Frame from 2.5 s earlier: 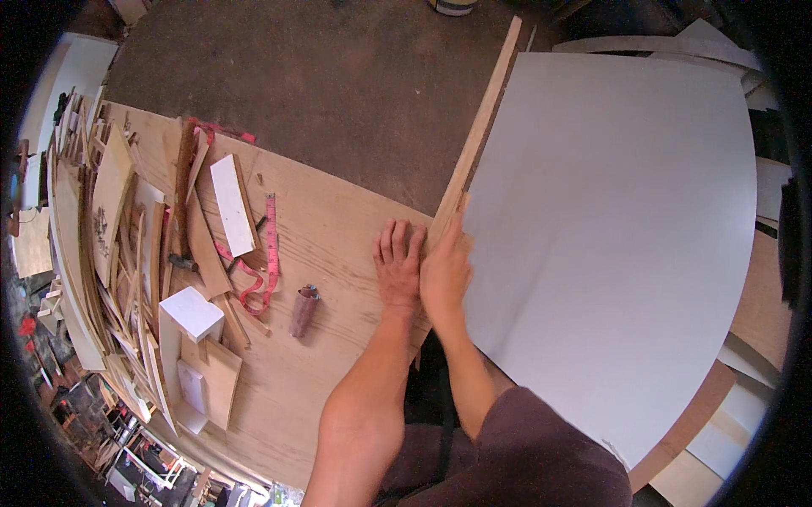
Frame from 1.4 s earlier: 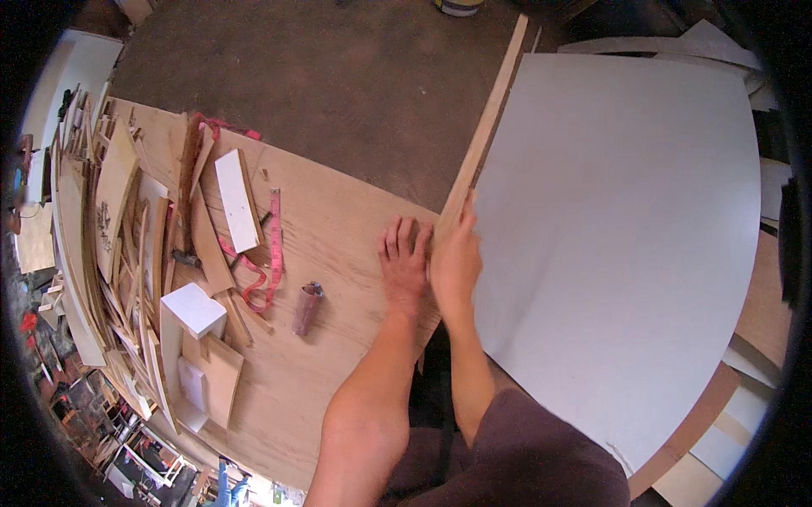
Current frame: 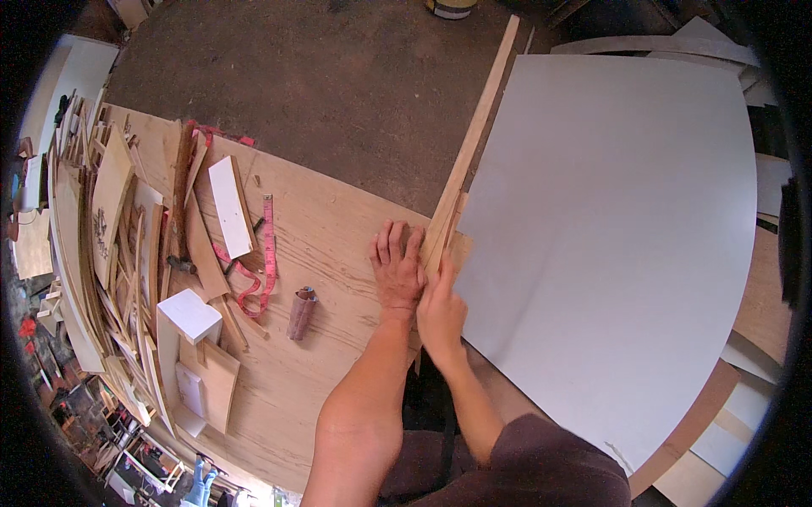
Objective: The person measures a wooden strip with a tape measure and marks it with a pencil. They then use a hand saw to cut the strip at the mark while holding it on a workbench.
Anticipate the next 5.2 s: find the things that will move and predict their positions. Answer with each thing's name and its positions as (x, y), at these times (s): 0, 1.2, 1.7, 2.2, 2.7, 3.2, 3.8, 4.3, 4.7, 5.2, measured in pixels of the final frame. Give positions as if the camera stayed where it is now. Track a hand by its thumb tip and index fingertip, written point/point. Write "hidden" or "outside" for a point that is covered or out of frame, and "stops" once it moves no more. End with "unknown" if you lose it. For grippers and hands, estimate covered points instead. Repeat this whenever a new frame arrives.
thin red hacksaw blade: (454, 222) (464, 201) (463, 202) (453, 224) (457, 216) (462, 202) (460, 187) (463, 193) (459, 188) (461, 195)
right hand: (426, 287)/(448, 256) (443, 233)/(468, 202) (444, 239)/(458, 215) (426, 282)/(453, 253) (439, 271)/(459, 240) (438, 241)/(464, 213) (474, 204)/(472, 200) (467, 198)/(469, 198) (468, 206)/(477, 216) (467, 206)/(467, 220)

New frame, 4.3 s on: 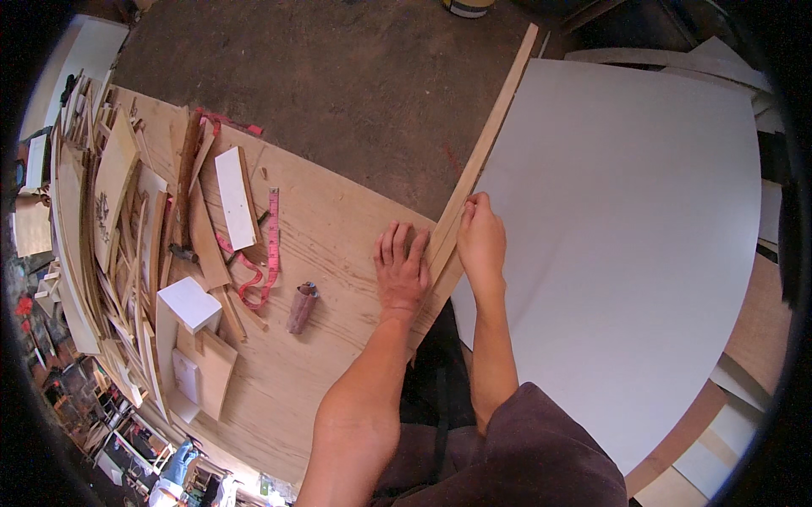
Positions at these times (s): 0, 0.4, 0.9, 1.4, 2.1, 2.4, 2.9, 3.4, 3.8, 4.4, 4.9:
right hand: (471, 205)/(472, 204) (471, 213)/(478, 222) (470, 212)/(468, 226) (469, 239)/(471, 255) (471, 237)/(472, 253) (472, 235)/(472, 252) (478, 216)/(471, 230) (480, 223)/(470, 230) (473, 218)/(467, 226) (476, 228)/(467, 242) (483, 210)/(478, 227)

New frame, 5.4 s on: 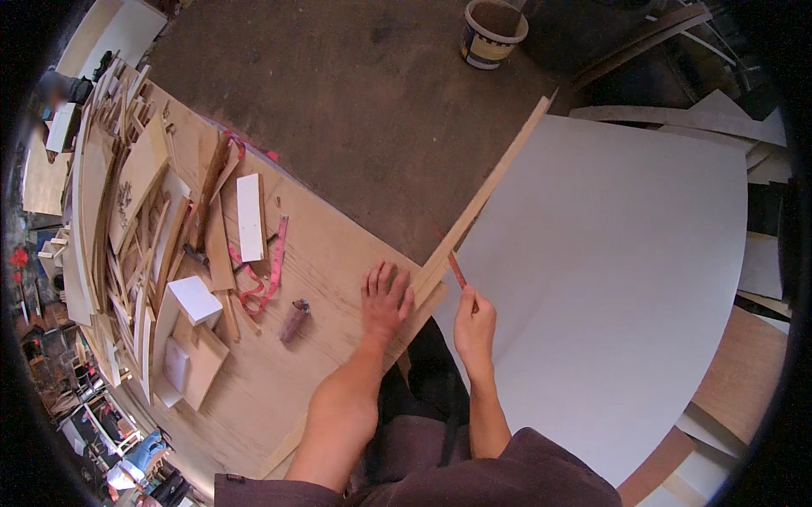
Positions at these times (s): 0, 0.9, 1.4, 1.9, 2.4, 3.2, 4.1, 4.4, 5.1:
long notched wooden strip: (417, 290) (374, 301) (280, 373) (258, 336) (308, 247) (332, 253) (360, 272) (358, 269) (360, 278)
thin red hacksaw blade: (454, 264) (491, 234) (263, 295) (227, 203) (344, 130) (363, 154) (392, 164) (394, 160) (401, 173)
left hand: (408, 288)/(404, 269) (388, 309)/(370, 289) (309, 376)/(283, 347) (260, 334)/(253, 326) (324, 200)/(322, 212) (369, 205)/(348, 197) (400, 219)/(377, 210) (378, 202)/(370, 209) (371, 209)/(371, 219)
right hand: (469, 286)/(459, 296) (493, 303)/(479, 317) (326, 360)/(325, 347) (296, 251)/(290, 260) (398, 145)/(382, 159) (399, 162)/(397, 173) (407, 170)/(416, 179) (406, 162)/(415, 173) (415, 178)/(415, 177)

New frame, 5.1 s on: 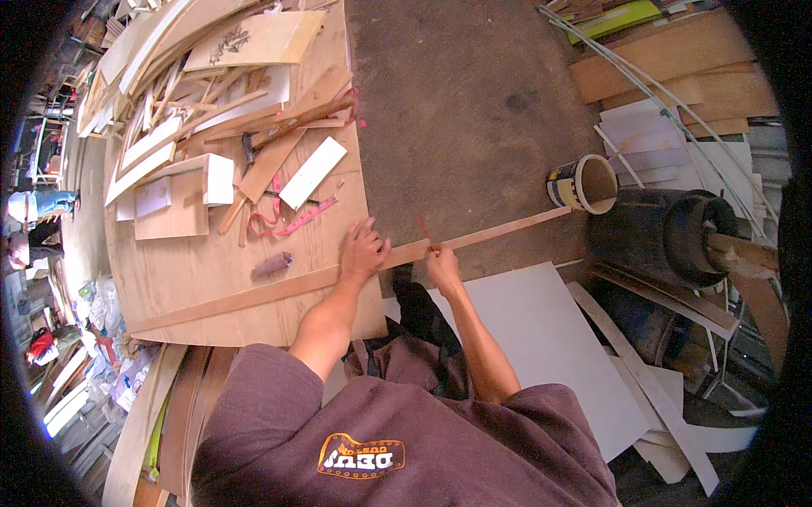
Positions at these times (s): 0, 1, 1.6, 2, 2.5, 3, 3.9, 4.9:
right hand: (431, 250)/(432, 246) (434, 250)/(436, 250) (426, 245)/(427, 251) (430, 245)/(428, 255) (425, 246)/(423, 254) (427, 248)/(424, 255) (430, 252)/(432, 271) (428, 253)/(427, 266)

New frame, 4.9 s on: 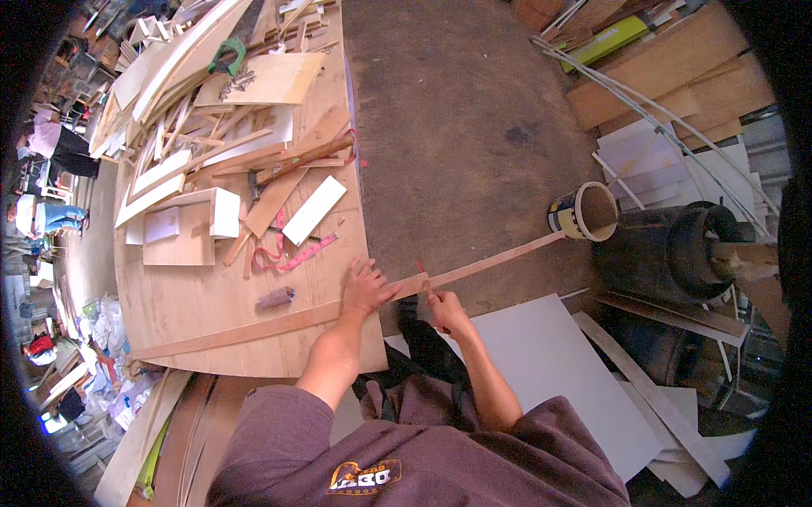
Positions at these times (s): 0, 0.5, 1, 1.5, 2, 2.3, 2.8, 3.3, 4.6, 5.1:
long notched wooden strip: (340, 308) (345, 304) (343, 309) (343, 311) (346, 309) (345, 309) (332, 312) (284, 325) (385, 305) (362, 287)
thin red hacksaw blade: (426, 281) (430, 272) (424, 271) (426, 273) (443, 275) (450, 261) (408, 238) (280, 276) (284, 262) (284, 262)
left hand: (399, 289)/(384, 284) (401, 286)/(387, 282) (400, 288)/(384, 283) (400, 290)/(382, 284) (402, 290)/(385, 285) (400, 289)/(385, 284) (386, 304)/(380, 290) (287, 319)/(283, 312) (507, 282)/(505, 260) (486, 241)/(477, 233)
right hand: (430, 288)/(429, 300) (428, 282)/(431, 296) (429, 282)/(428, 291) (429, 282)/(429, 288) (440, 279)/(444, 291) (449, 279)/(449, 283) (425, 271)/(426, 266) (321, 276)/(317, 271) (532, 269)/(531, 255) (511, 221)/(503, 209)

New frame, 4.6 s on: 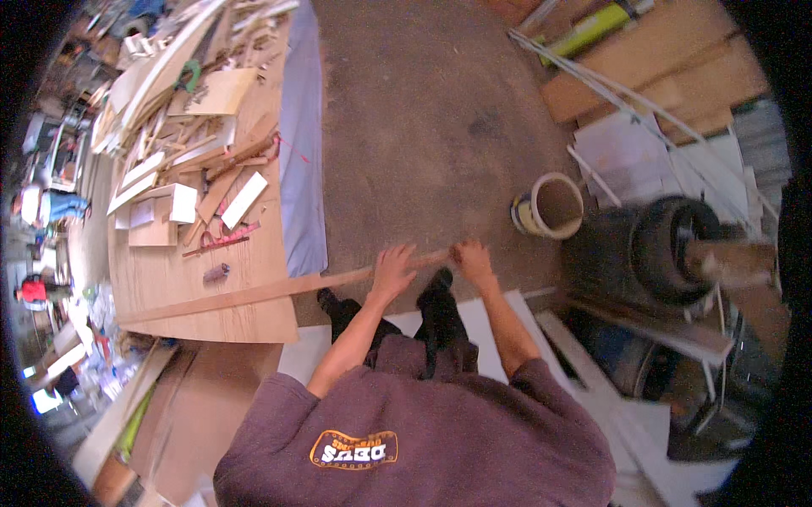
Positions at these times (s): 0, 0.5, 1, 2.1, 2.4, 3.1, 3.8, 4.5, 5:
long notched wooden strip: (304, 284) (281, 265) stops
hand saw with green handle: (202, 60) (202, 60) (202, 60) (202, 60) (205, 56) (211, 44) (250, 19) (348, 121) (368, 166)
left hand: (416, 268)/(414, 247) (387, 226)/(380, 219) (402, 123)/(397, 123) (233, 92)/(226, 99) (203, 96)/(194, 109) (217, 81)/(222, 85) (316, 65)/(312, 75) (448, 231)/(439, 231) (376, 259)/(371, 259)
right hand: (455, 258)/(454, 244) (423, 209)/(415, 196) (434, 115)/(426, 109) (248, 52)/(240, 54) (232, 52)/(225, 54) (217, 59)/(210, 61) (293, 45)/(291, 52) (374, 136)/(381, 136) (362, 178)/(372, 178)

